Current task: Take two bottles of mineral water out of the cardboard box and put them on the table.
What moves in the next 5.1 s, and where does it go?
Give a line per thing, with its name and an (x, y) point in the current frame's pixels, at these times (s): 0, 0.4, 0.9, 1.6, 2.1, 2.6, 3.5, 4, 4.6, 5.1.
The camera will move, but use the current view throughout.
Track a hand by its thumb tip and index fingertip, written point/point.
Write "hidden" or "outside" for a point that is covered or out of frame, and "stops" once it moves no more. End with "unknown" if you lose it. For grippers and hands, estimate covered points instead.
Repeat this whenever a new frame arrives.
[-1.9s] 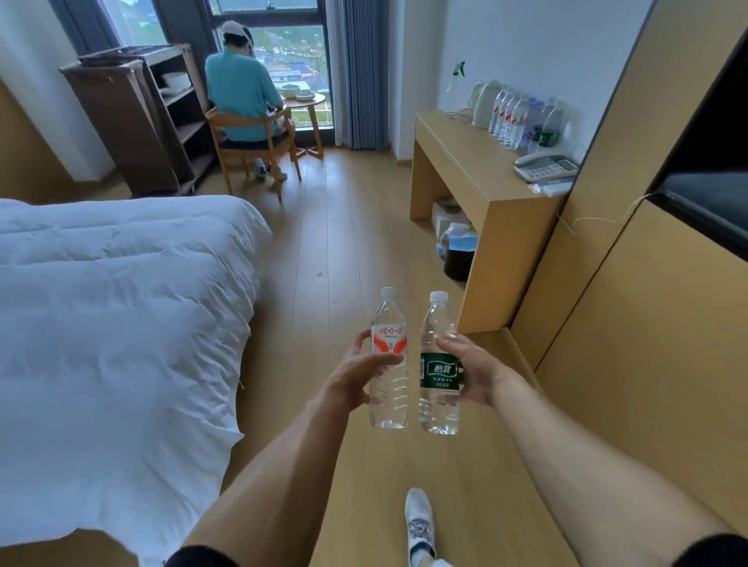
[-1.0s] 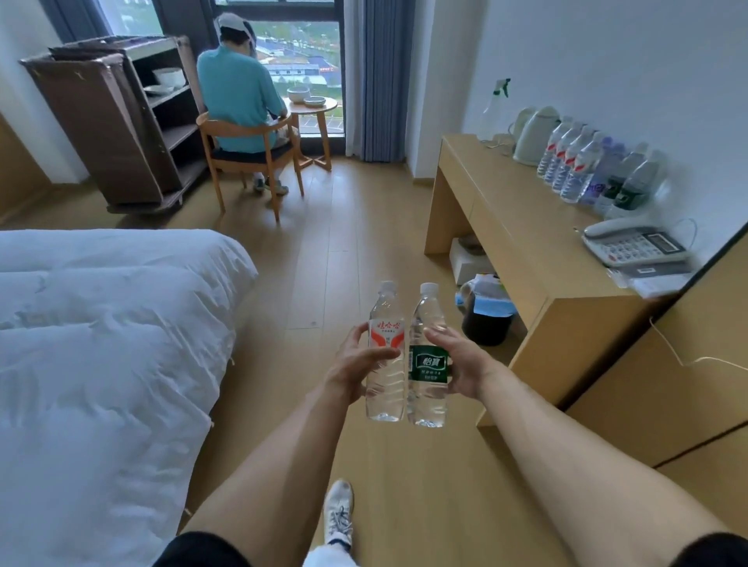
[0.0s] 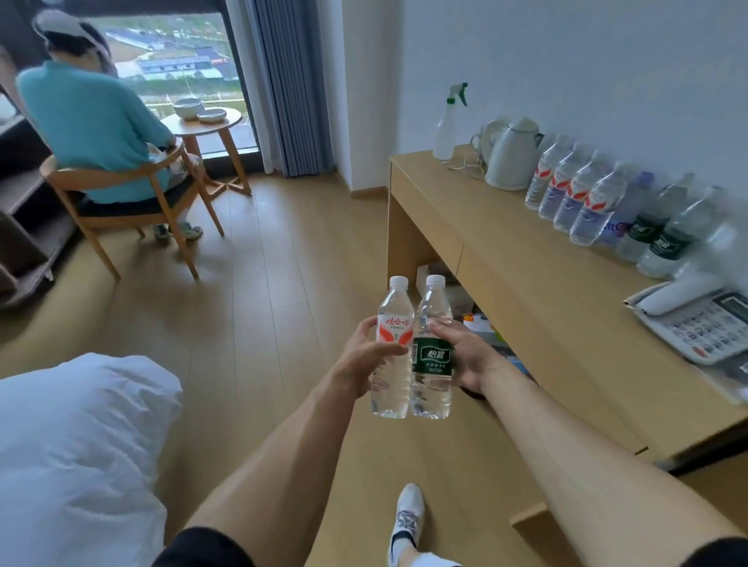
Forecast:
white-capped water bottle with red and white label: (394, 347) (368, 252) (362, 205) (360, 140) (370, 129) (409, 96) (466, 82) (486, 81) stops
water bottle with green label: (432, 348) (396, 256) (385, 210) (380, 145) (386, 135) (425, 113) (482, 101) (501, 100) stops
white-capped water bottle with red and white label: (598, 205) (598, 205) (598, 205) (598, 205) (598, 205) (598, 205) (598, 205) (598, 205) (598, 205) (521, 144)
left hand: (408, 355)/(391, 322) (378, 259)/(364, 242) (370, 212)/(359, 200) (369, 162)/(364, 147) (374, 146)/(370, 130) (415, 107)/(415, 98) (488, 100)/(494, 96) (511, 99)/(516, 94) (515, 98)/(521, 93) (510, 85)/(519, 80)
right hand: (426, 322)/(423, 322) (390, 237)/(390, 242) (379, 194)/(384, 201) (376, 152)/(383, 143) (381, 142)/(390, 133) (422, 118)/(434, 111) (486, 111)/(499, 105) (508, 111)/(521, 104) (512, 110)/(526, 103) (512, 110)/(528, 103)

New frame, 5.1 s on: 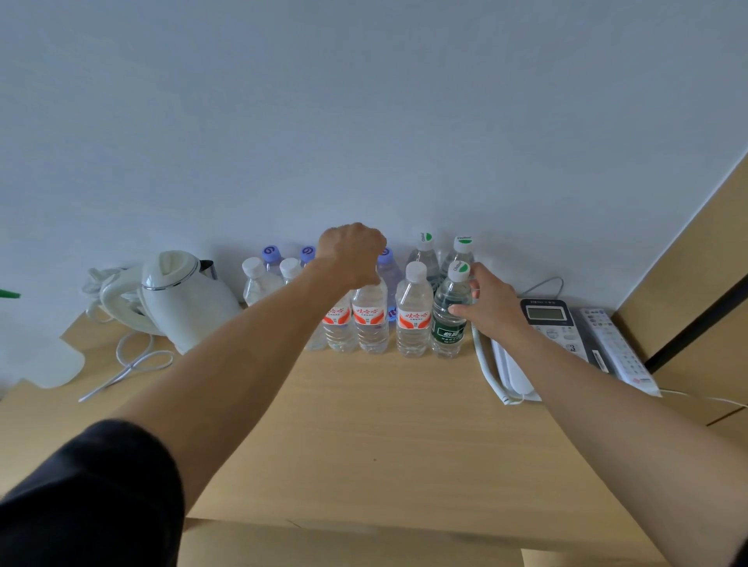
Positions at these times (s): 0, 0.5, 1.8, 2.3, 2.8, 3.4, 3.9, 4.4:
white-capped water bottle with red and white label: (414, 311) (414, 311) (414, 311) (414, 311) (422, 321) (420, 313) (389, 319) hidden
water bottle with green label: (451, 311) (455, 326) stops
white-capped water bottle with red and white label: (370, 309) (380, 323) (386, 322) (386, 322) (390, 323) (386, 315) (353, 323) (353, 323)
white-capped water bottle with red and white label: (338, 313) (338, 313) (349, 324) stops
left hand: (377, 269)/(375, 245) (379, 289)/(384, 279) (355, 304)/(353, 288) (357, 305)/(353, 280) (392, 289)/(396, 276) (387, 280)/(390, 266) (359, 255)/(354, 247) (343, 249)/(336, 239)
right hand: (449, 310)/(459, 275) (454, 310)/(462, 283) (459, 312)/(467, 282) (454, 304)/(461, 275) (429, 296)/(425, 281) (424, 284)/(423, 269) (416, 271)/(421, 253) (397, 271)/(408, 256)

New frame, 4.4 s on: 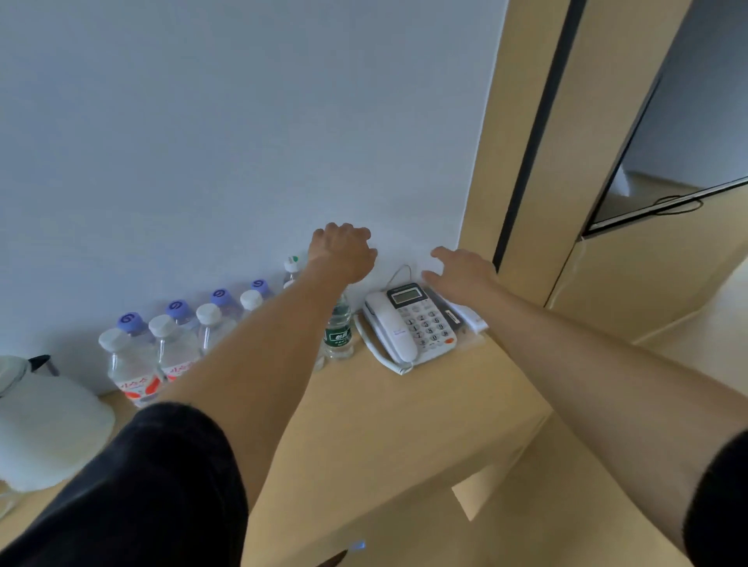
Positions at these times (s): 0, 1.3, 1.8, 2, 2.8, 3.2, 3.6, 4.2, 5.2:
left hand: (369, 244)/(360, 233) (375, 302)/(368, 293) (452, 339)/(443, 327) (492, 346)/(482, 330) outside outside outside outside unknown
right hand: (423, 269)/(433, 254) (422, 316)/(436, 299) (510, 366)/(529, 350) (557, 380)/(578, 364) outside outside unknown

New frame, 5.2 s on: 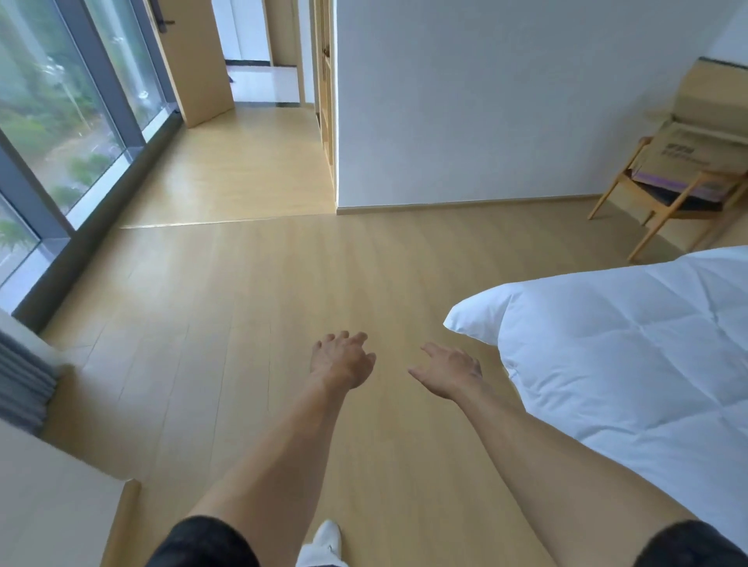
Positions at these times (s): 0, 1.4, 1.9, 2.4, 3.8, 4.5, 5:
left hand: (373, 352)/(364, 336) (349, 176)/(345, 175) (356, 152)/(354, 153) (361, 132)/(361, 133) (430, 105)/(431, 109) (476, 99)/(478, 101) (525, 88)/(528, 89)
right hand: (410, 366)/(424, 349) (367, 182)/(376, 182) (371, 158)/(380, 159) (371, 135)/(381, 136) (437, 109)/(446, 111) (479, 102)/(489, 106) (525, 93)/(534, 97)

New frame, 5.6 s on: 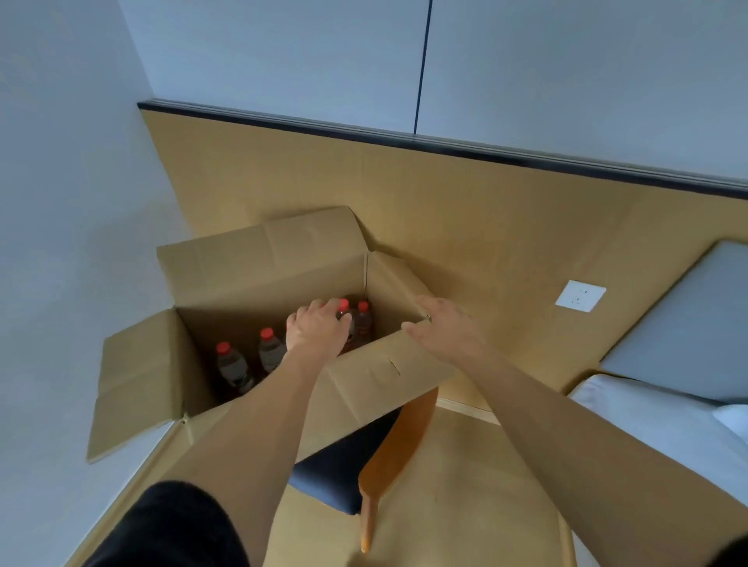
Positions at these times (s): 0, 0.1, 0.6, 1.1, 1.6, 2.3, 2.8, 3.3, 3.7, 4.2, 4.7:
red-capped Nongfu Spring water bottle: outside outside outside (385, 182) (376, 147) (331, 136) (309, 159) (299, 183) (298, 186) (302, 186) (294, 168)
red-capped Nongfu Spring water bottle: outside outside outside (400, 186) (391, 155) (349, 138) (326, 155) (315, 179) (312, 185) (315, 185) (308, 164)
left hand: (346, 316)/(340, 306) (336, 298)/(328, 290) (350, 241)/(343, 233) (387, 188)/(384, 167) (380, 156)/(377, 137) (332, 138)/(329, 128) (307, 150)/(301, 154) (293, 167)/(298, 182) (297, 176)/(298, 185) (298, 173)/(303, 187) (295, 159)/(295, 168)
right hand: (406, 323)/(418, 298) (390, 300)/(403, 278) (388, 255)/(397, 242) (401, 192)/(403, 172) (391, 161)/(391, 146) (348, 138)/(349, 133) (322, 148)/(319, 150) (307, 170)/(306, 176) (302, 174)/(301, 186) (305, 175)/(305, 185) (299, 151)/(298, 164)

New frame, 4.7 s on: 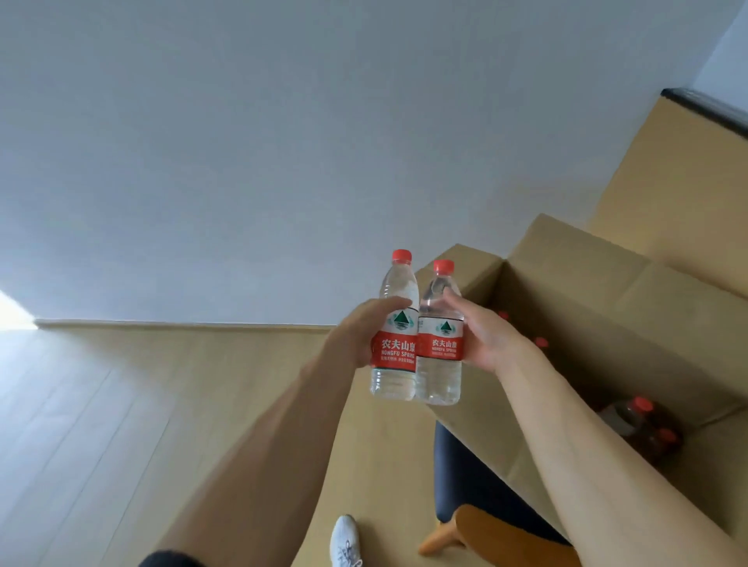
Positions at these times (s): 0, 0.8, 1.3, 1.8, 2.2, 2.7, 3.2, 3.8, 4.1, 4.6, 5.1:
red-capped Nongfu Spring water bottle: (397, 326) (332, 369) (249, 408) (135, 517) outside outside hidden hidden hidden hidden hidden
red-capped Nongfu Spring water bottle: (441, 334) (399, 381) (330, 414) (228, 482) outside outside hidden hidden hidden hidden hidden
left hand: (412, 308)/(406, 316) (350, 332)/(348, 337) (247, 371)/(265, 365) (103, 469)/(150, 464) outside unknown
right hand: (438, 290)/(422, 309) (385, 339)/(374, 336) (300, 374)/(314, 375) (151, 477)/(205, 452) outside outside unknown

